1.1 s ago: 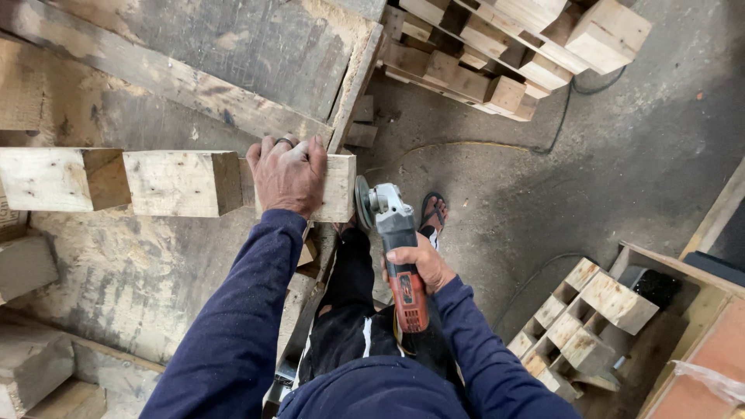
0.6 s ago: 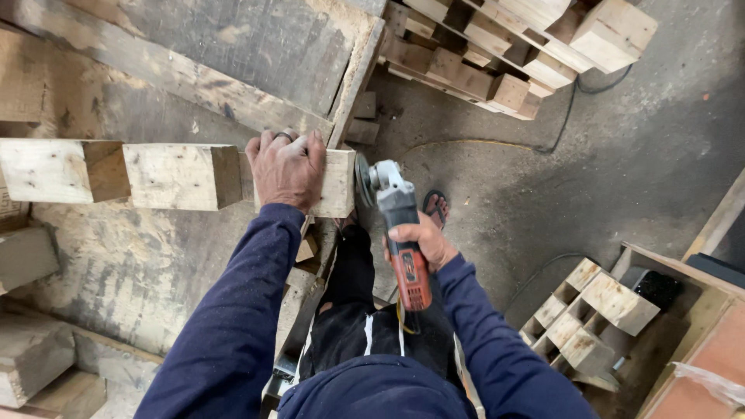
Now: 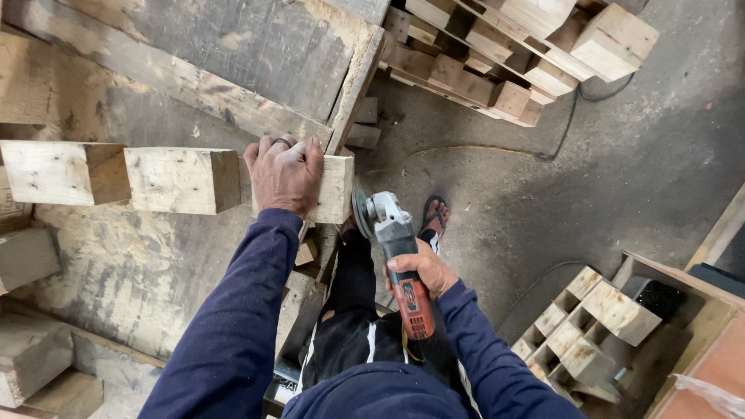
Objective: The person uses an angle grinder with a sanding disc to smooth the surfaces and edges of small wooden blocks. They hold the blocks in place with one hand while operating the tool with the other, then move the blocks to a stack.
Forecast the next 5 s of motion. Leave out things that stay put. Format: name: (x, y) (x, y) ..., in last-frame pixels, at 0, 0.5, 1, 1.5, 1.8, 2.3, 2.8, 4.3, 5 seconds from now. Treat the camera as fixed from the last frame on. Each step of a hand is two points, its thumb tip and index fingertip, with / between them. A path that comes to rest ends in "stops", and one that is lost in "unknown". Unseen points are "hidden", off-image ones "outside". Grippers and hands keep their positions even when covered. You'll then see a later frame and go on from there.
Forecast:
red and grey angle grinder: (400, 256) (399, 263) (399, 277) (395, 270) (397, 270) (399, 261) (399, 270) (393, 238) (443, 220)
left hand: (314, 141)/(309, 158) (314, 141)/(307, 152) (314, 138)/(309, 154) (320, 137)/(315, 152) (322, 137)/(313, 154) (319, 139)/(312, 156) (317, 139)/(310, 152) (309, 142)/(309, 153) (335, 173)/(330, 166)
right hand: (393, 260)/(388, 251) (392, 271)/(388, 257) (393, 282)/(389, 268) (387, 275)/(387, 263) (388, 286)/(385, 269) (389, 275)/(386, 267) (390, 277)/(386, 264) (384, 253)/(381, 242) (436, 230)/(425, 222)

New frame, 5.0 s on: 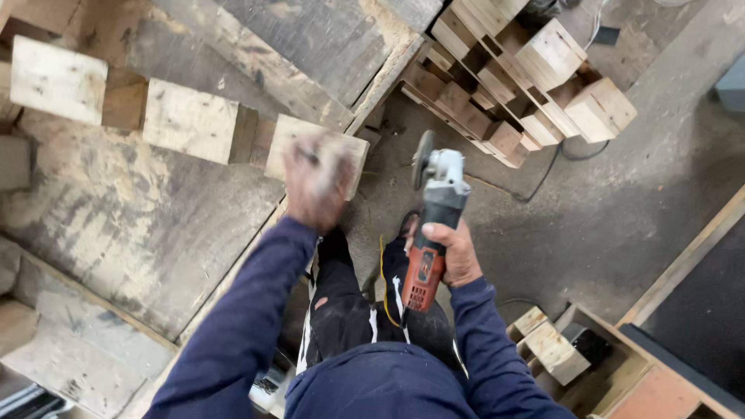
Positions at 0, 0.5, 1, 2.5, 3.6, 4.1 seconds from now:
red and grey angle grinder: (438, 221) (441, 203) (362, 169) (477, 247) (462, 233) (459, 227)
wooden plank with three blocks: (191, 122) (191, 122) (191, 122) (396, 151) (429, 138) (432, 136)
left hand: (350, 151)/(347, 142) (430, 301)/(405, 251) (350, 280)/(327, 229) (410, 160)/(426, 117) (430, 138)/(451, 126) (445, 131)/(459, 122)
right hand: (430, 229)/(419, 220) (440, 202)/(424, 192) (359, 172)/(350, 165) (478, 245)/(470, 241) (459, 230)/(445, 232) (456, 226)/(439, 229)

